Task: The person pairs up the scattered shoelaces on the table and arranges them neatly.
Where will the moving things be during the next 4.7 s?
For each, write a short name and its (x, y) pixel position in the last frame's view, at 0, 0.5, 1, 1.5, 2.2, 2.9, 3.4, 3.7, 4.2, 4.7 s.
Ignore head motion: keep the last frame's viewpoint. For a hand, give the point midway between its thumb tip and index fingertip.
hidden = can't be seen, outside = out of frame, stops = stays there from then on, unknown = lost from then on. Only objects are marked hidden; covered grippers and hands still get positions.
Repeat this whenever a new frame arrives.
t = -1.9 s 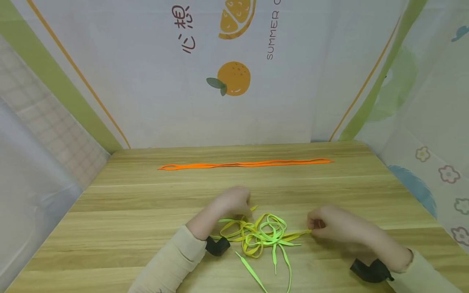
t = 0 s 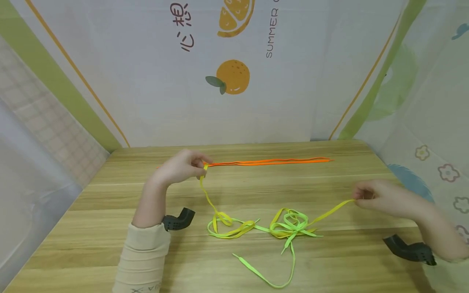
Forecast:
yellow shoelace: (224, 220) (218, 218) (217, 217) (217, 217) (218, 214) stops
yellow shoelace: (295, 227) (297, 226) (297, 226) (297, 227) (310, 223) stops
left hand: (205, 168) (202, 159) (200, 149) (198, 146) (199, 153) (197, 148) (193, 153) (189, 159) (187, 163) (187, 163)
right hand: (352, 203) (356, 204) (350, 209) (338, 215) (329, 208) (308, 205) (279, 214) (261, 225) (239, 244) (239, 246)

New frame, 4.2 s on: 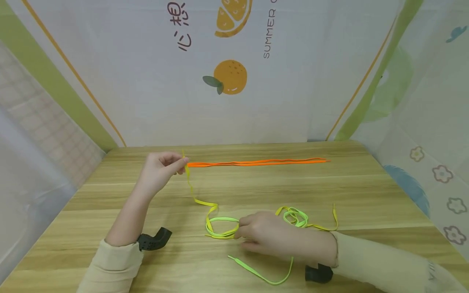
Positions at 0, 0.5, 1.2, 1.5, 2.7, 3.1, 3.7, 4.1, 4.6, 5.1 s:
left hand: (183, 163) (183, 163) (183, 163) (183, 163) (184, 164) (183, 163) (182, 163) (181, 162) (178, 160) (174, 158)
right hand: (235, 244) (235, 246) (227, 243) (227, 243) (229, 240) (230, 242) (228, 223) (232, 215) (240, 206) (249, 188)

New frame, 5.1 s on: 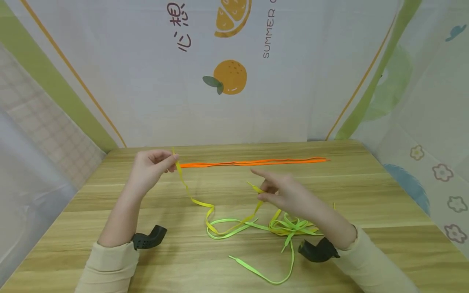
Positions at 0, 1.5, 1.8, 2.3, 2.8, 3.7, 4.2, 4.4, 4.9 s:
yellow shoelace: (209, 220) (240, 201) (244, 192) (244, 176) (244, 161) (246, 164) (246, 168) (246, 170) (247, 175)
left hand: (174, 159) (150, 147) (147, 146) (140, 146) (138, 156) (142, 167) (146, 173) (148, 174) (151, 177)
right hand: (250, 188) (319, 136) (332, 131) (343, 132) (346, 140) (344, 153) (342, 159) (343, 161) (337, 168)

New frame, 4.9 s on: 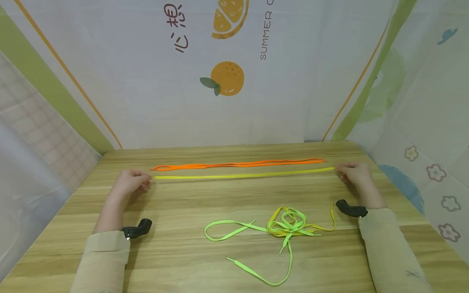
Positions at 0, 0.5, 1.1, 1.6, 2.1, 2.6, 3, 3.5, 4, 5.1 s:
left hand: (147, 179) (147, 180) (149, 180) (148, 181) (148, 181) (148, 181) (146, 179) (148, 173) (163, 168) (230, 182)
right hand: (334, 168) (333, 168) (331, 168) (329, 169) (329, 168) (330, 168) (331, 168) (336, 166) (330, 168) (328, 185)

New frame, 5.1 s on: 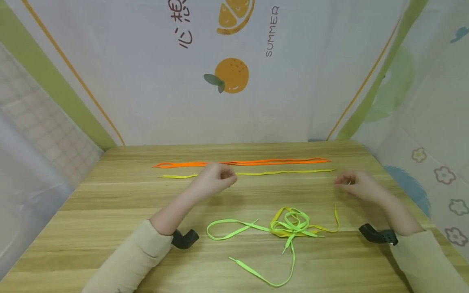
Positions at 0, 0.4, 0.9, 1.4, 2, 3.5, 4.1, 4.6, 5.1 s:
yellow shoelace: (295, 228) (295, 228) (295, 228) (295, 228) (295, 228) (332, 225) (328, 209) (303, 233) (293, 234)
left hand: (233, 181) (263, 196) (289, 215) (304, 229) (313, 232) (316, 237) (317, 230) (312, 217) (304, 199)
right hand: (332, 186) (334, 196) (334, 205) (331, 207) (331, 208) (333, 210) (337, 206) (338, 204) (339, 202)

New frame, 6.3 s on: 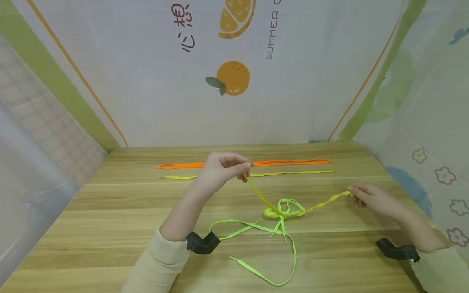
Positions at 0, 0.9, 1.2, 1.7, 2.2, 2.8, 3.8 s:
yellow shoelace: (287, 215) (269, 206) (268, 202) (261, 196) (254, 164) (253, 157) (253, 164)
neon green shoelace: (286, 211) (295, 207) (294, 208) (292, 211) (286, 209) stops
left hand: (249, 168) (185, 145) (164, 141) (140, 139) (109, 136) (104, 142) (141, 162)
right hand: (348, 194) (366, 186) (374, 182) (386, 178) (397, 176) (393, 172) (360, 163)

